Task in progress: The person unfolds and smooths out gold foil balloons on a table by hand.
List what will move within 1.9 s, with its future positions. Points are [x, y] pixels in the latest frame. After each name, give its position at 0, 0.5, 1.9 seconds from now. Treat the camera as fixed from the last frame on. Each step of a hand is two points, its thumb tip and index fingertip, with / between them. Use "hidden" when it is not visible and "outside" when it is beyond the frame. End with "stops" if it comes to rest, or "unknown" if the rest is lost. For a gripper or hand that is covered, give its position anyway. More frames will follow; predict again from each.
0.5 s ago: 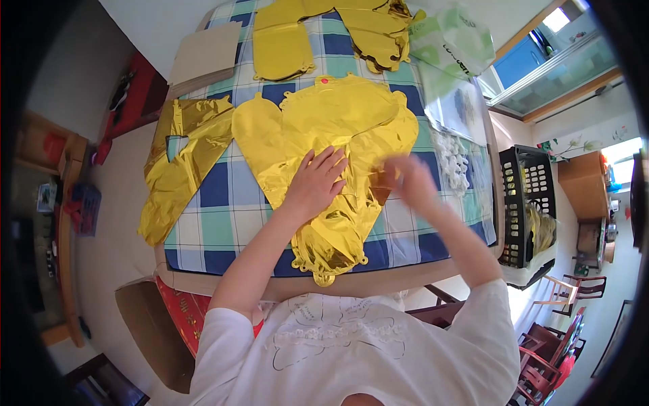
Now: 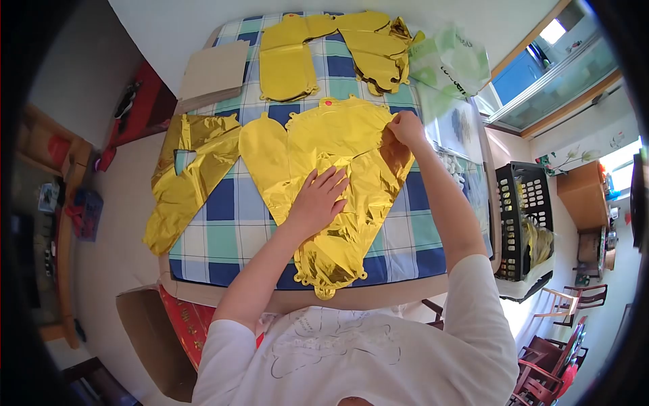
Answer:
right hand: [386, 126]/[395, 125] [389, 121]/[395, 120] [345, 151]/[343, 133]

